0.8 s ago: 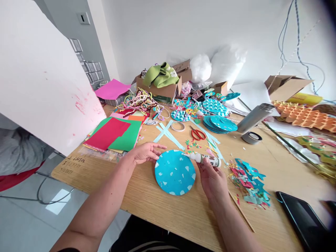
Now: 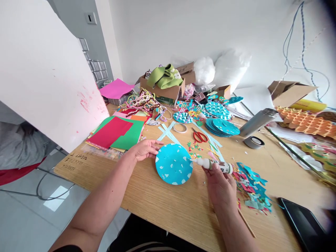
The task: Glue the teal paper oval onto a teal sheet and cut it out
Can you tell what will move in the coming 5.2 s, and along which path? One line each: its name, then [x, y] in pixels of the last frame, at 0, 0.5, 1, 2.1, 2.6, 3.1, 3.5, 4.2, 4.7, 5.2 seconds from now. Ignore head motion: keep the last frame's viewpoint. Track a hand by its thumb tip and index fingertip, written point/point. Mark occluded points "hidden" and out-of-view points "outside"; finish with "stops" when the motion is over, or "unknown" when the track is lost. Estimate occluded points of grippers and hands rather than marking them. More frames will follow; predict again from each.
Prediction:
white glue bottle: [215, 166] [183, 162] [175, 158] [179, 159] [176, 154] [173, 155] [173, 154] [181, 167] [183, 160] [175, 151]
right hand: [215, 163]/[215, 163] [181, 163]/[186, 156] [173, 158]/[177, 153] [174, 158]/[180, 154] [172, 155]/[178, 151] [172, 154]/[178, 150] [171, 154]/[178, 150] [174, 168]/[181, 160] [177, 163]/[185, 155] [170, 155]/[179, 148]

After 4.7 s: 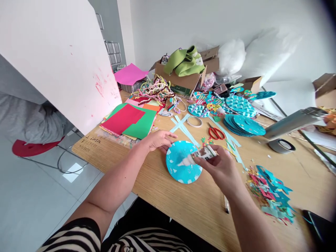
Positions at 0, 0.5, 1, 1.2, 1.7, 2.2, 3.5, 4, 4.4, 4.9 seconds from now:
teal paper oval with pale patches: [184, 162] [184, 163] [196, 158] [196, 158] [198, 159] [195, 158] [197, 145] [196, 148] [196, 150] [198, 151]
white glue bottle: [200, 155] [192, 145] [204, 150] [226, 153] [232, 157] [230, 157] [223, 136] [224, 134] [221, 135] [212, 140]
left hand: [175, 148]/[178, 139] [174, 149]/[179, 139] [172, 147]/[177, 139] [175, 145]/[176, 140] [181, 144]/[180, 140] [183, 149]/[183, 147] [187, 146]/[185, 141] [187, 148]/[188, 143] stops
right hand: [193, 158]/[202, 150] [187, 148]/[197, 142] [201, 149]/[209, 145] [227, 151]/[227, 150] [233, 155]/[233, 154] [234, 155]/[234, 154] [214, 138]/[234, 131] [212, 136]/[231, 129] [210, 137]/[229, 133] [207, 140]/[226, 134]

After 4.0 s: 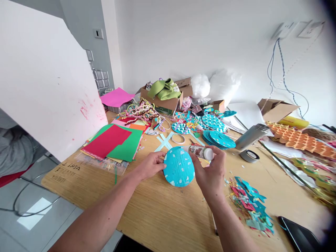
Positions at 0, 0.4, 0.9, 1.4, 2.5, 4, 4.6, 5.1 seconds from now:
teal paper oval with pale patches: [179, 167] [179, 168] [180, 169] [179, 170] [181, 171] [177, 163] [177, 160] [176, 158]
white glue bottle: [199, 151] [197, 153] [190, 158] [197, 156] [186, 161] [178, 168] [176, 167] [182, 171]
left hand: [171, 167]/[172, 161] [173, 168]/[173, 162] [172, 169]/[173, 163] [172, 170]/[174, 164] [171, 171]/[175, 164] [168, 167]/[169, 160] [166, 165]/[168, 158] [166, 163]/[166, 156]
right hand: [190, 154]/[204, 147] [188, 155]/[203, 150] [186, 158]/[201, 151] [190, 157]/[206, 150] [181, 165]/[192, 156] [172, 170]/[178, 161] [172, 171]/[177, 162] [177, 174]/[183, 165]

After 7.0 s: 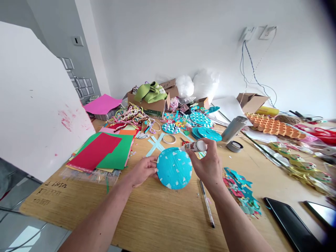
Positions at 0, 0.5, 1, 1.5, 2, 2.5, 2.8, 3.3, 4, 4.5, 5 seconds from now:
white glue bottle: [195, 146] [201, 148] [207, 154] [208, 151] [207, 159] [210, 153] [205, 150] [188, 155] [176, 158] [192, 158] [194, 159]
right hand: [190, 149]/[200, 143] [195, 150]/[205, 144] [199, 154]/[208, 148] [201, 155]/[211, 149] [202, 161]/[210, 153] [201, 156]/[212, 149] [197, 154]/[208, 146] [181, 160]/[188, 150] [173, 160]/[177, 153] [184, 163]/[191, 154] [187, 162]/[194, 153]

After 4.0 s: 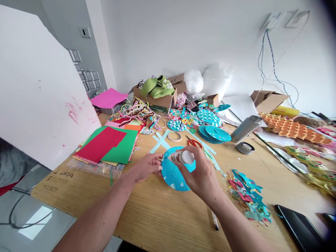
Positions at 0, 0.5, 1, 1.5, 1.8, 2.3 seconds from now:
teal paper oval with pale patches: [178, 169] [176, 161] [179, 161] [177, 159] [180, 158] [172, 180]
white glue bottle: [182, 157] [199, 157] [201, 159] [199, 162] [210, 164] [210, 168]
left hand: [167, 170]/[171, 162] [166, 163]/[168, 157] [166, 164]/[168, 157] [165, 162]/[166, 156] [161, 161]/[164, 156] [151, 174]/[160, 173]
right hand: [179, 159]/[183, 151] [190, 162]/[198, 153] [193, 161]/[201, 152] [194, 163]/[200, 155] [207, 167]/[214, 158] [216, 167]/[215, 169]

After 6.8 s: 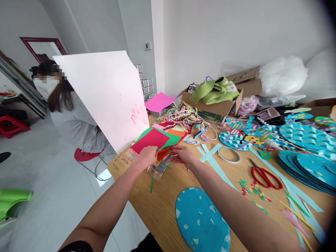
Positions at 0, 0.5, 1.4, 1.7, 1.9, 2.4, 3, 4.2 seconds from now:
left hand: [156, 153]/[157, 154] [154, 150]/[155, 148] [160, 157]/[160, 149] [154, 150]/[155, 146] [153, 148]/[154, 147] [153, 148]/[152, 149] [154, 150]/[155, 146] [154, 152]/[154, 152]
right hand: [172, 152]/[169, 149] [173, 152]/[172, 151] [166, 155]/[164, 154] [172, 155]/[174, 160] [170, 157]/[173, 162] [168, 163]/[169, 167] [168, 153]/[167, 158] [168, 157]/[165, 156]

